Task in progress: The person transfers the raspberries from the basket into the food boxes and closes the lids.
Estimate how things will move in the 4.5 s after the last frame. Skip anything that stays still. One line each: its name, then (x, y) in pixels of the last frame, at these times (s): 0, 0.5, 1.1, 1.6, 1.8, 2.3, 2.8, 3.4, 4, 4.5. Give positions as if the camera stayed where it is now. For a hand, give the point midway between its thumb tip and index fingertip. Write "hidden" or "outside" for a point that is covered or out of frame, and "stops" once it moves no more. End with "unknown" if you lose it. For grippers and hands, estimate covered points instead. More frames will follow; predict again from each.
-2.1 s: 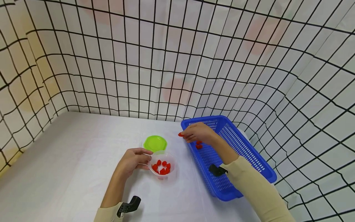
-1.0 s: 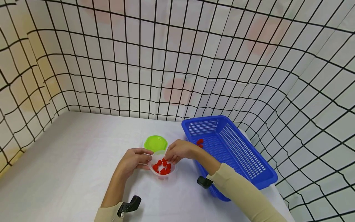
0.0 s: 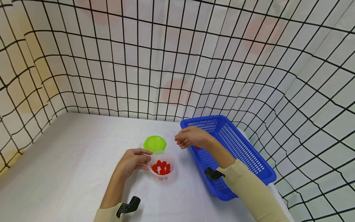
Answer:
red raspberry: (199, 148) (199, 148) (199, 148) (199, 148) (199, 148) (199, 146) (199, 146) (198, 146) (198, 137) (180, 137)
right hand: (178, 139) (195, 130) (203, 136) (204, 142) (204, 143) (203, 144) (202, 145) (201, 144) (199, 136) (182, 137)

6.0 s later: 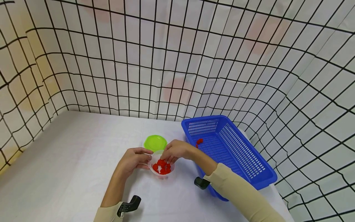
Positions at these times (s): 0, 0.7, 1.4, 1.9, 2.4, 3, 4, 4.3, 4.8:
right hand: (164, 159) (164, 159) (166, 154) (182, 132) (199, 128) (206, 133) (206, 139) stops

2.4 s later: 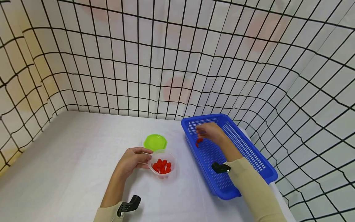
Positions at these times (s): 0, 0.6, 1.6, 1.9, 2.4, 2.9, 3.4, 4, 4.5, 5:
red raspberry: (201, 140) (201, 140) (201, 140) (201, 140) (201, 140) (202, 140) (203, 139) (204, 135) (192, 129) (172, 137)
right hand: (199, 127) (206, 132) (206, 138) (206, 138) (205, 139) (205, 139) (206, 138) (206, 132) (193, 127) (175, 136)

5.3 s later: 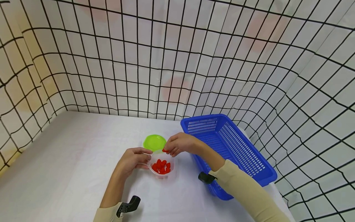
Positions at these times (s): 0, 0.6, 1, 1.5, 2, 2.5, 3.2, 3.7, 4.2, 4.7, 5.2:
red raspberry: (165, 150) (162, 162) (162, 163) (162, 165) (161, 168) (161, 168) hidden hidden hidden hidden hidden
right hand: (167, 149) (164, 159) (164, 161) (165, 160) (175, 136) (196, 129) (203, 135) (203, 137) (201, 138) stops

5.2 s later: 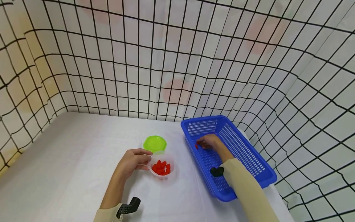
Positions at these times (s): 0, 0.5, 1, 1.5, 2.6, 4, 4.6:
red raspberry: (198, 143) (201, 140) (190, 134) (175, 140) (165, 159) stops
right hand: (201, 141) (203, 138) (193, 132) (178, 138) (168, 158) (177, 137) (197, 129)

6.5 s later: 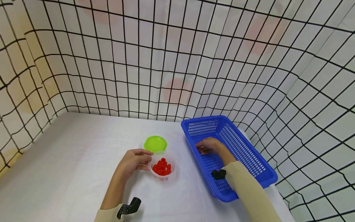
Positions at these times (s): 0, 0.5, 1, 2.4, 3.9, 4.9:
red raspberry: (198, 147) (199, 148) (199, 147) (181, 138) (169, 162) (169, 166)
right hand: (198, 146) (198, 146) (198, 145) (183, 138) (171, 159) (171, 158)

